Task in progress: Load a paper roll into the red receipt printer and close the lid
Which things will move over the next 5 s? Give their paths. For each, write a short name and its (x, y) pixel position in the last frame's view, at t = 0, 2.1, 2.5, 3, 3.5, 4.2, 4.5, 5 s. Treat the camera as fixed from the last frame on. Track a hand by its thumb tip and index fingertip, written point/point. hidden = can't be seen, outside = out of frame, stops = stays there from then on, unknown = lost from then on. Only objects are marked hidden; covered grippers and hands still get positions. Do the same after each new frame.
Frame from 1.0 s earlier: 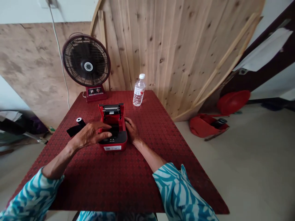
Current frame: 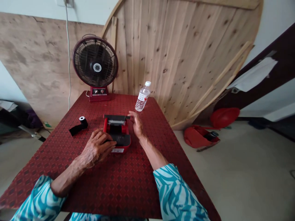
black paper roll with white core: (116, 131) (116, 131) (117, 129) (117, 129) (91, 114) (93, 119) stops
black paper roll with white core: (83, 122) (83, 122) (83, 122) (83, 122) (83, 122) (83, 122) (83, 122) (117, 126)
right hand: (134, 114)/(127, 116) (130, 123)/(126, 119) stops

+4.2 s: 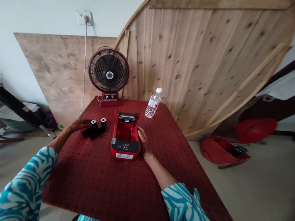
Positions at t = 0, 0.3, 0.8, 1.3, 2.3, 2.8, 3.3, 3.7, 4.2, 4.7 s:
black paper roll with white core: (94, 125) (94, 125) (127, 131) (126, 133) (126, 135) hidden hidden hidden (125, 137) (125, 137)
left hand: (92, 125)/(94, 122) (94, 127)/(94, 125) (123, 135)/(126, 128) (123, 134)/(127, 134) (125, 149)/(128, 150) (116, 142)/(120, 138) (113, 141)/(120, 138) (113, 138)/(113, 131) (113, 140)/(115, 130) (113, 137)/(115, 129)
right hand: (138, 131)/(135, 126) (138, 131)/(135, 126) (138, 130)/(135, 126) (138, 130)/(135, 126) (141, 119)/(136, 116) (137, 130)/(135, 126) stops

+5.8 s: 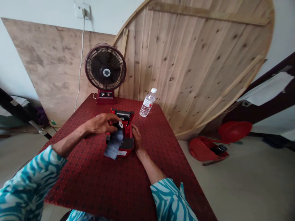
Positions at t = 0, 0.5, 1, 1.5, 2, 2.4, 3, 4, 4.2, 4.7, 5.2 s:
black paper roll with white core: (99, 120) (99, 120) (99, 120) (99, 120) (99, 120) (95, 114) (121, 126) (121, 131) (122, 131) (121, 132) hidden
black paper roll with white core: (118, 126) (86, 116) (83, 109) (88, 118) stops
left hand: (114, 128)/(120, 123) (86, 117)/(88, 113) (83, 111)/(83, 107) (88, 119)/(88, 117) (94, 120)/(98, 115) (95, 115)/(95, 111) (120, 129)/(122, 124) (118, 137)/(120, 137) (120, 137)/(121, 137) (117, 142)/(121, 142) (112, 140)/(116, 139)
right hand: (133, 129)/(130, 125) (133, 129)/(130, 125) (133, 129)/(130, 125) (133, 129)/(130, 125) (133, 128)/(130, 124) (133, 128)/(130, 124) (133, 128)/(130, 123) (133, 128)/(130, 123) (133, 128)/(130, 123) (136, 116)/(131, 113) (132, 127)/(130, 125)

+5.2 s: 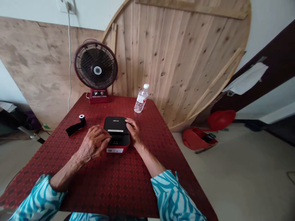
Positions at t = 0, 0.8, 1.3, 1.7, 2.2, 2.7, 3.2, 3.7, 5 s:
black paper roll with white core: hidden hidden hidden (115, 131) (117, 130) (117, 129) (116, 126) (94, 121) (94, 119)
left hand: (107, 139)/(112, 138) (101, 134)/(104, 127) (103, 137)/(105, 126) (103, 137)/(105, 125) (116, 129)/(119, 130) (116, 132)/(121, 129) (115, 128)/(120, 124) (93, 119)/(96, 117) (83, 119)/(82, 118)

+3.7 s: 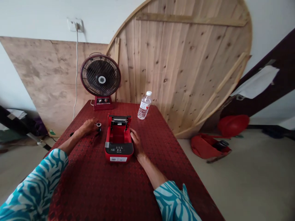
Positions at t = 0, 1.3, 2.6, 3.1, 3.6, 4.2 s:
black paper roll with white core: hidden (87, 126) (120, 138) (121, 137) (119, 139) hidden
left hand: (97, 126)/(100, 124) (88, 126)/(87, 125) (119, 140)/(120, 137) (119, 148)/(120, 149) (118, 156)/(121, 152) (109, 148)/(112, 141)
right hand: (131, 133)/(129, 129) (131, 133)/(128, 128) (131, 132)/(128, 128) (132, 132)/(129, 128) (135, 124)/(129, 127) (131, 133)/(128, 129)

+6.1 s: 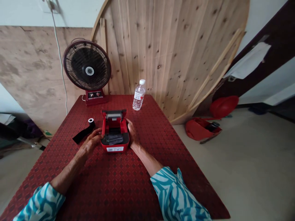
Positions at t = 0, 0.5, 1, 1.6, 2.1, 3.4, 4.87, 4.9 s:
black paper roll with white core: (91, 123) (91, 123) (91, 123) (91, 123) (91, 123) (92, 119) (118, 124) (118, 124)
black paper roll with white core: (114, 130) (114, 130) (115, 127) (105, 124) (73, 126) (79, 126) stops
left hand: (104, 135)/(105, 129) (104, 130)/(102, 122) (116, 130)/(118, 132) (101, 127)/(105, 117) (76, 126)/(74, 123) (90, 119)/(91, 117) (115, 126)/(117, 122) (115, 126)/(118, 122)

